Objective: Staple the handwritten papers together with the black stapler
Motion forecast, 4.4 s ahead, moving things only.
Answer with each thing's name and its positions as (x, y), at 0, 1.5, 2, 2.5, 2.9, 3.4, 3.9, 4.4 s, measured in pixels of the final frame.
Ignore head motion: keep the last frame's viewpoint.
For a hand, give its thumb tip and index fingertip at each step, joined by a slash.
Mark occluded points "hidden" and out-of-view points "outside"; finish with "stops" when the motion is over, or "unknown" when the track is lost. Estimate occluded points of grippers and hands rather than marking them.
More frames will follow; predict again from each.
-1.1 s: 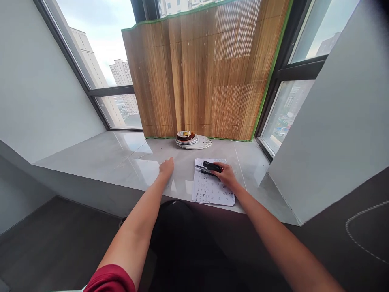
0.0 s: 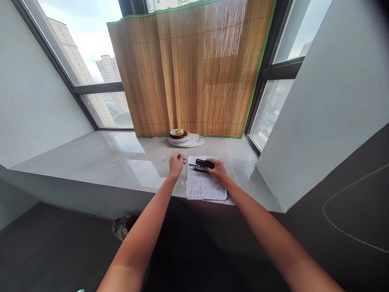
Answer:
small strip of staples: (184, 159) hidden (186, 167) (186, 170) (185, 171) (186, 170) (185, 170) hidden
left hand: (181, 155)/(183, 157) (184, 164)/(186, 166) (189, 168)/(190, 164) (189, 170)/(192, 168) (190, 171)/(192, 169) (191, 171)/(193, 169) (189, 170)/(191, 169) (189, 168)/(190, 165)

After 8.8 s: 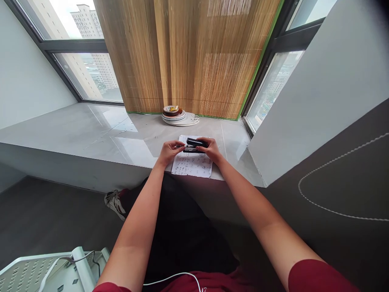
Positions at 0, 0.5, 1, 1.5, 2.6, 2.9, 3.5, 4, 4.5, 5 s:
left hand: (187, 148)/(185, 145) (186, 147)/(184, 145) (179, 140)/(178, 140) (182, 144)/(181, 141) (185, 146)/(185, 146) (186, 147)/(188, 147) (188, 148)/(189, 149) (185, 146)/(185, 145) (187, 147)/(187, 147) (187, 148)/(188, 148)

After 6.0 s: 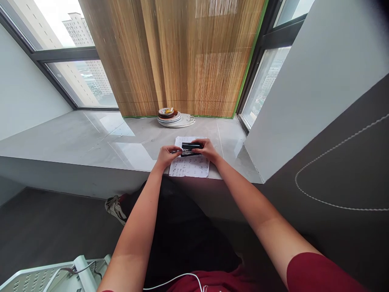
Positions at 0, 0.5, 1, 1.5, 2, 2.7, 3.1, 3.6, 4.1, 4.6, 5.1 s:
left hand: (184, 152)/(183, 150) (184, 152)/(183, 150) (180, 148)/(180, 147) (184, 156)/(184, 148) (170, 150)/(175, 148) (173, 153)/(177, 150) (166, 147)/(170, 147) (156, 143)/(163, 142) (162, 142)/(165, 142) (169, 145)/(171, 143) (162, 142)/(163, 140)
right hand: (191, 150)/(191, 145) (192, 150)/(191, 144) (195, 147)/(195, 141) (193, 156)/(189, 148) (187, 153)/(186, 147) (198, 143)/(195, 147) (196, 145)/(194, 152) (188, 155)/(186, 147) (194, 150)/(190, 151) (193, 152)/(187, 154) (193, 147)/(194, 145)

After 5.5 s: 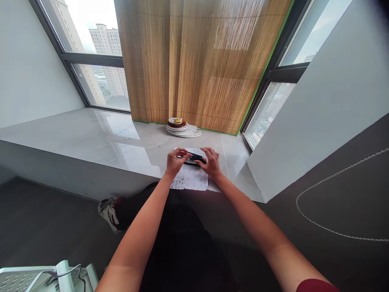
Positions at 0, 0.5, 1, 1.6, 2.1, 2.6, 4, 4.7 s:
black stapler: (195, 159) (194, 159) (195, 159) (195, 159) (195, 159) (195, 158) (201, 155) (204, 151)
left hand: (192, 154)/(188, 153) (184, 147)/(184, 149) (164, 151)/(167, 152) (164, 152)/(165, 147) (184, 139)/(181, 138) (187, 148)/(185, 143) (193, 156)/(193, 155) (191, 153)/(192, 152)
right hand: (198, 159)/(199, 154) (202, 157)/(200, 157) (219, 150)/(218, 151) (218, 147)/(215, 146) (207, 148)/(205, 144) (196, 160)/(192, 152) (201, 156)/(198, 150) (204, 153)/(201, 146)

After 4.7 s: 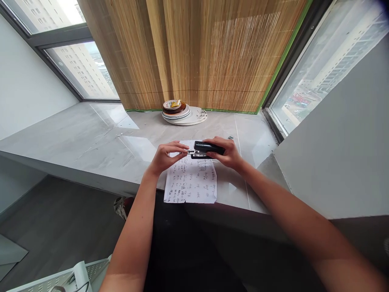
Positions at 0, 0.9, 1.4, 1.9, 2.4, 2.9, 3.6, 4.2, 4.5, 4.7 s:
black stapler: (207, 149) (210, 148) (222, 146) (216, 153) (214, 152) (210, 154) (208, 155) (206, 156) (215, 152) (222, 141)
left hand: (188, 155)/(189, 154) (195, 151)/(191, 146) (194, 161)/(193, 148) (204, 162)/(202, 150) (207, 167)/(204, 153) (208, 168)/(202, 149) (208, 168)/(202, 150) (207, 168)/(196, 146) (207, 169)/(196, 147) (205, 173)/(197, 149)
right hand: (207, 153)/(203, 142) (210, 152)/(205, 141) (218, 149)/(215, 140) (213, 158)/(207, 149) (211, 157)/(205, 149) (208, 156)/(196, 148) (207, 156)/(194, 149) (205, 159)/(196, 155) (217, 158)/(214, 152) (219, 147)/(224, 145)

